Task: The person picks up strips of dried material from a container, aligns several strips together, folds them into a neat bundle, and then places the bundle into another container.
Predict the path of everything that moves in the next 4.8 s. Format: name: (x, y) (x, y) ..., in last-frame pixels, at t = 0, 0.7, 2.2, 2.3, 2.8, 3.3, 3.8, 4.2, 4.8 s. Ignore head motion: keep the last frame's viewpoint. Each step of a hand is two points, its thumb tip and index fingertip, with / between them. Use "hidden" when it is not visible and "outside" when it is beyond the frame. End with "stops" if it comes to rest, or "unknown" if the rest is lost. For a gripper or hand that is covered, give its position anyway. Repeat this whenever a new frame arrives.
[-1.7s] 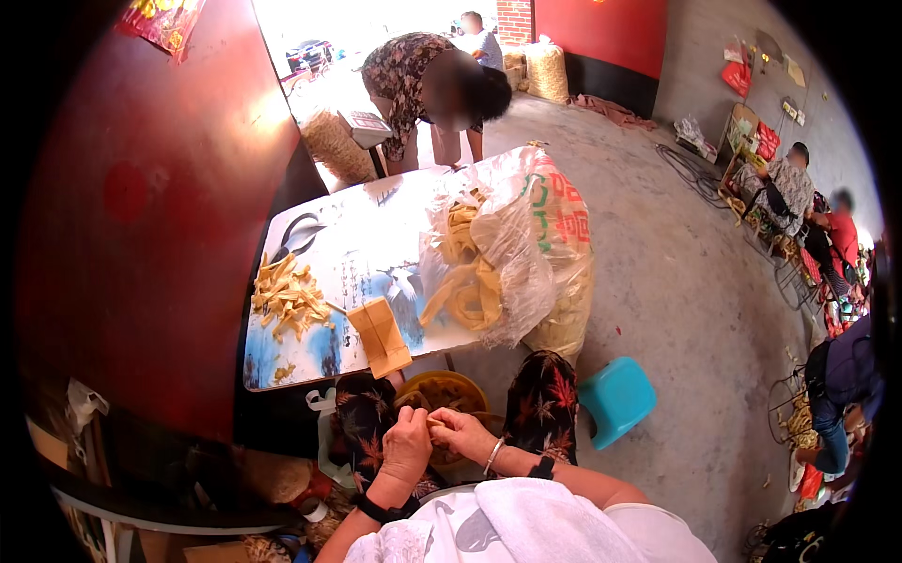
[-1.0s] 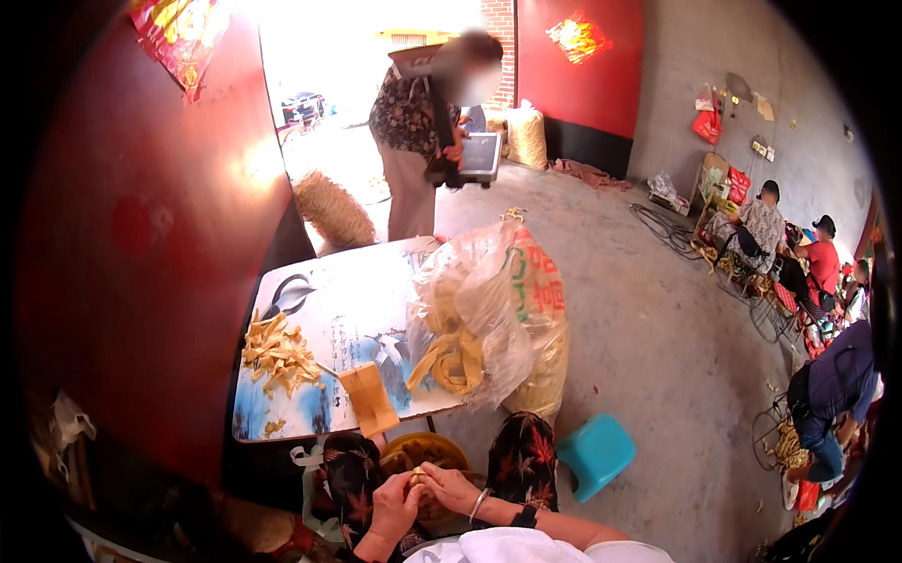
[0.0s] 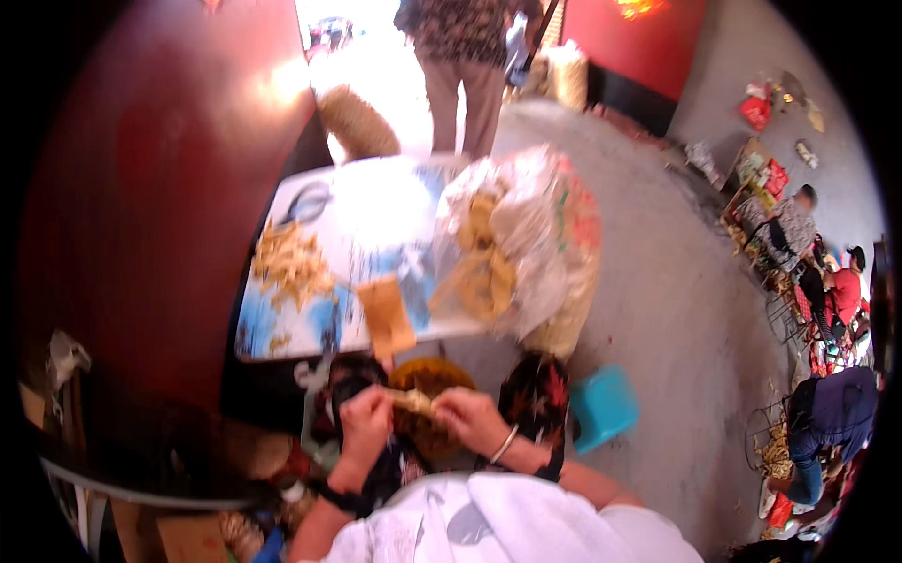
long yellow tofu skin strip: (413, 403) (431, 382) (389, 292) (391, 295) (400, 378) (423, 381) (432, 404) (421, 401) (414, 398)
left hand: (389, 397)/(394, 405) (426, 407)/(429, 403) (374, 298)/(374, 300) (377, 297)/(377, 301) (381, 359)/(388, 353) (399, 392)/(409, 401) (417, 409)/(424, 400) (409, 399)/(415, 381) (406, 400)/(412, 386)
right hand: (440, 413)/(440, 406) (429, 377)/(428, 382) (403, 284)/(411, 285) (404, 288)/(411, 286) (444, 387)/(444, 378) (419, 385)/(414, 383) (437, 401)/(436, 391) (423, 384)/(420, 390) (421, 389)/(407, 396)

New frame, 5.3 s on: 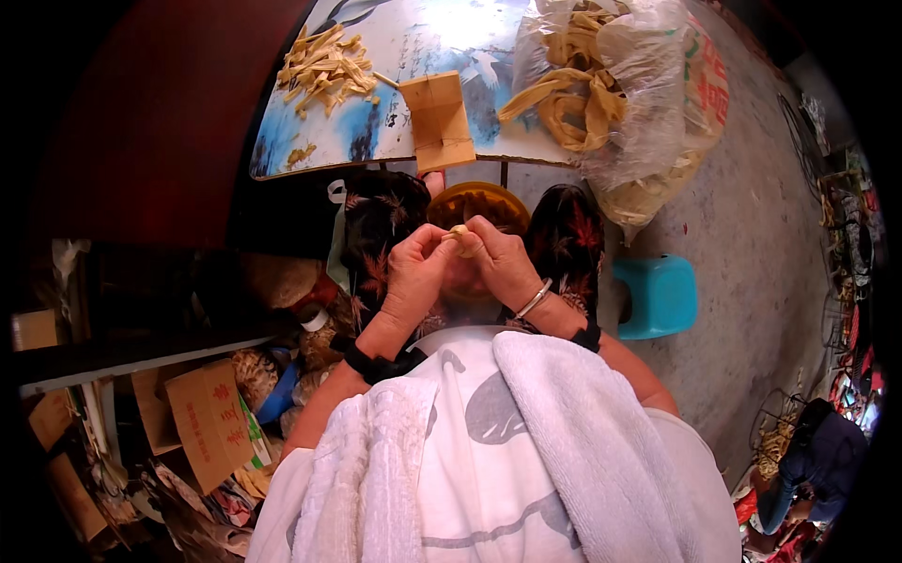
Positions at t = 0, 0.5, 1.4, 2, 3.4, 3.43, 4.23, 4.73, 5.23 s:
long yellow tofu skin strip: (457, 234) (437, 221) (455, 236) (443, 109) (468, 224) (468, 226) (467, 260) (462, 243) (460, 241)
left hand: (454, 240)/(458, 240) (447, 233)/(451, 218) (443, 245)/(447, 249) (424, 110)/(422, 114) (434, 235)/(451, 255) (434, 235)/(453, 251) (457, 249)/(470, 233) (450, 249)/(460, 233) (447, 237)/(447, 235)
right hand: (465, 233)/(464, 238) (459, 239)/(464, 239) (464, 221)/(461, 222) (460, 98)/(470, 95) (460, 235)/(457, 226) (452, 246)/(449, 235) (466, 234)/(456, 243) (460, 241)/(459, 236) (468, 236)/(466, 226)

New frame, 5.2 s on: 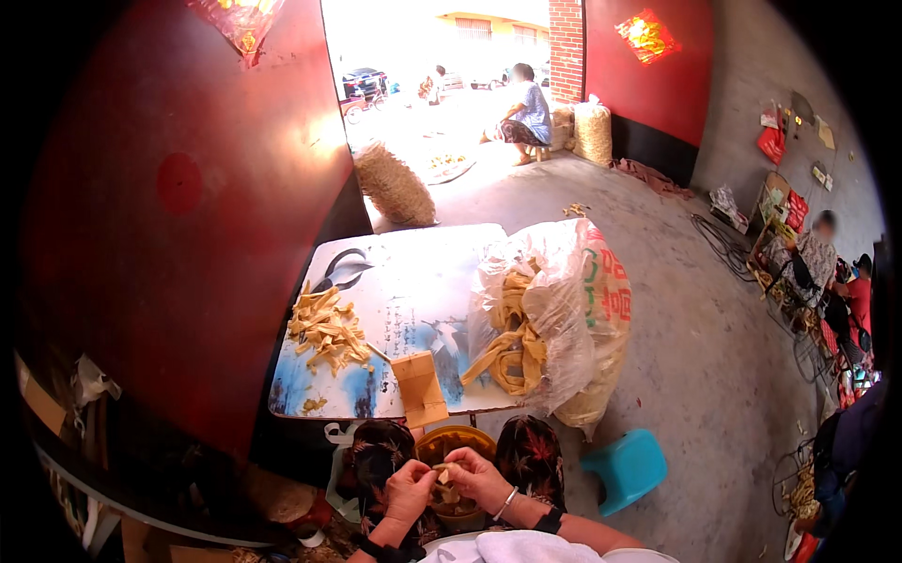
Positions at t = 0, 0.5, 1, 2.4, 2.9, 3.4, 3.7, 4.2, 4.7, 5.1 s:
long yellow tofu skin strip: (443, 473) (437, 469) (418, 444) (420, 371) (405, 439) (443, 450) (432, 495) (453, 468) (446, 474) (442, 479)
left hand: (432, 471)/(431, 470) (423, 470)/(421, 470) (426, 456)/(429, 447) (406, 375)/(403, 376) (394, 406)/(401, 405) (429, 463)/(432, 467) (437, 476)/(451, 479) (441, 482)/(445, 471) (434, 477)/(442, 464) (432, 478)/(440, 461)
right hand: (449, 469)/(446, 462) (449, 471)/(448, 462) (441, 468)/(443, 458) (434, 364)/(439, 362) (448, 433)/(456, 424) (433, 454)/(426, 447) (430, 502)/(429, 496) (453, 482)/(452, 472) (448, 462)/(449, 462) (443, 469)/(438, 467)

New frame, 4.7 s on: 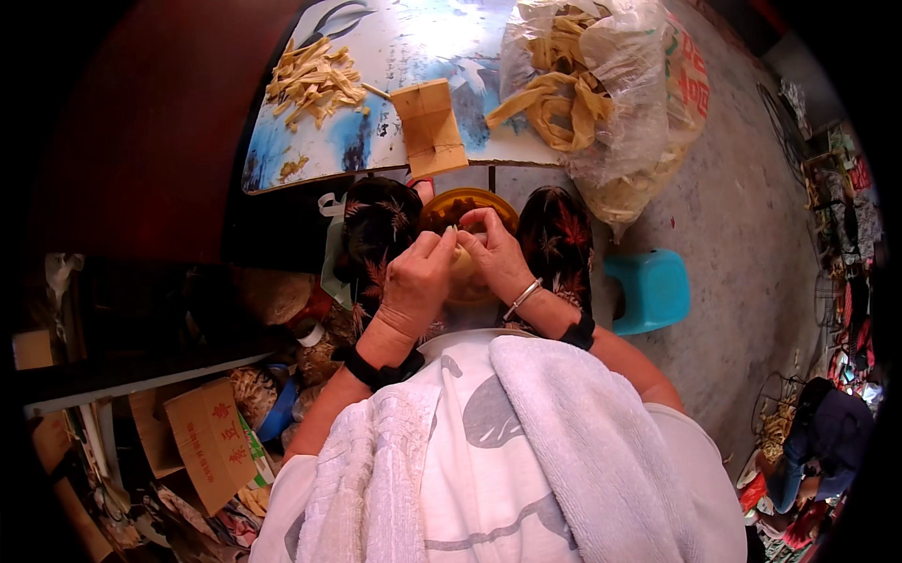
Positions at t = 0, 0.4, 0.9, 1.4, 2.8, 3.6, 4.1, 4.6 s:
long yellow tofu skin strip: (459, 248) (454, 255) (448, 230) (430, 225) (435, 121) (427, 229) (457, 216) (469, 244)
left hand: (443, 252)/(455, 234) (440, 253)/(453, 230) (441, 242)/(438, 241) (440, 241)/(438, 223) (412, 128)/(410, 127) (403, 181)/(408, 177) (412, 235)/(428, 238) (447, 257)/(452, 252)
right hand: (462, 232)/(464, 233) (456, 242)/(449, 238) (455, 234)/(453, 235) (450, 251)/(461, 245) (454, 112)/(459, 116) (471, 241)/(476, 235) (441, 236)/(442, 223) (464, 257)/(465, 252)

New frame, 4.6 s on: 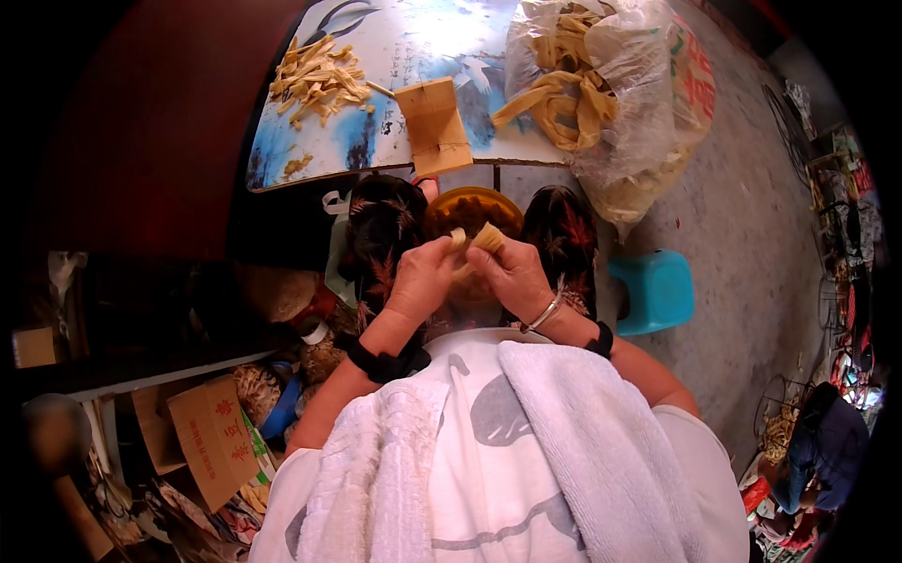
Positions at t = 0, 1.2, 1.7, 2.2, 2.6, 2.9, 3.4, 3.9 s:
long yellow tofu skin strip: (474, 242) (459, 260) (447, 241) (442, 221) (462, 237) (458, 255) (438, 144) (439, 118)
left hand: (451, 255)/(457, 250) (449, 252)/(444, 247) (427, 235)/(424, 231) (446, 240)/(453, 232) (448, 248)/(453, 247) (443, 261)/(447, 262) (415, 156)/(416, 161) (427, 117)/(424, 120)
right hand: (469, 255)/(470, 250) (464, 239)/(451, 251) (470, 245)/(477, 247) (461, 240)/(465, 232) (447, 253)/(448, 243) (461, 243)/(465, 234) (450, 128)/(449, 140) (450, 110)/(460, 108)

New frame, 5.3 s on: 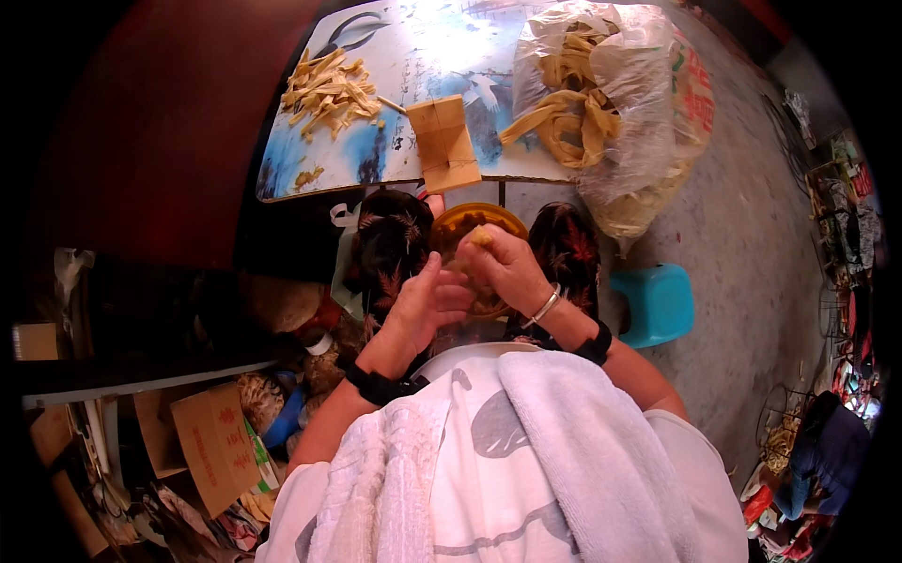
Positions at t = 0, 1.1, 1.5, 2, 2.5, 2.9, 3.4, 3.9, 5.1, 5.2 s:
long yellow tofu skin strip: (478, 241) (487, 239) (468, 209) (454, 230) (452, 229) (443, 239) (446, 239) (465, 236) (460, 241) (456, 240)
left hand: (442, 262)/(458, 273) (452, 256)/(459, 248) (427, 222)/(438, 197) (439, 240)/(448, 210) (447, 247)/(443, 233) (410, 242)/(410, 241) (425, 233)/(432, 225) (461, 257)/(459, 245) (445, 249)/(448, 255) (443, 245)/(446, 253)
right hand: (468, 254)/(467, 256) (476, 238)/(473, 235) (471, 198)/(468, 201) (456, 228)/(447, 225) (460, 229)/(452, 231) (483, 252)/(476, 230) (458, 249)/(455, 223) (469, 223)/(470, 225) (466, 230)/(463, 234) (466, 227)/(464, 231)

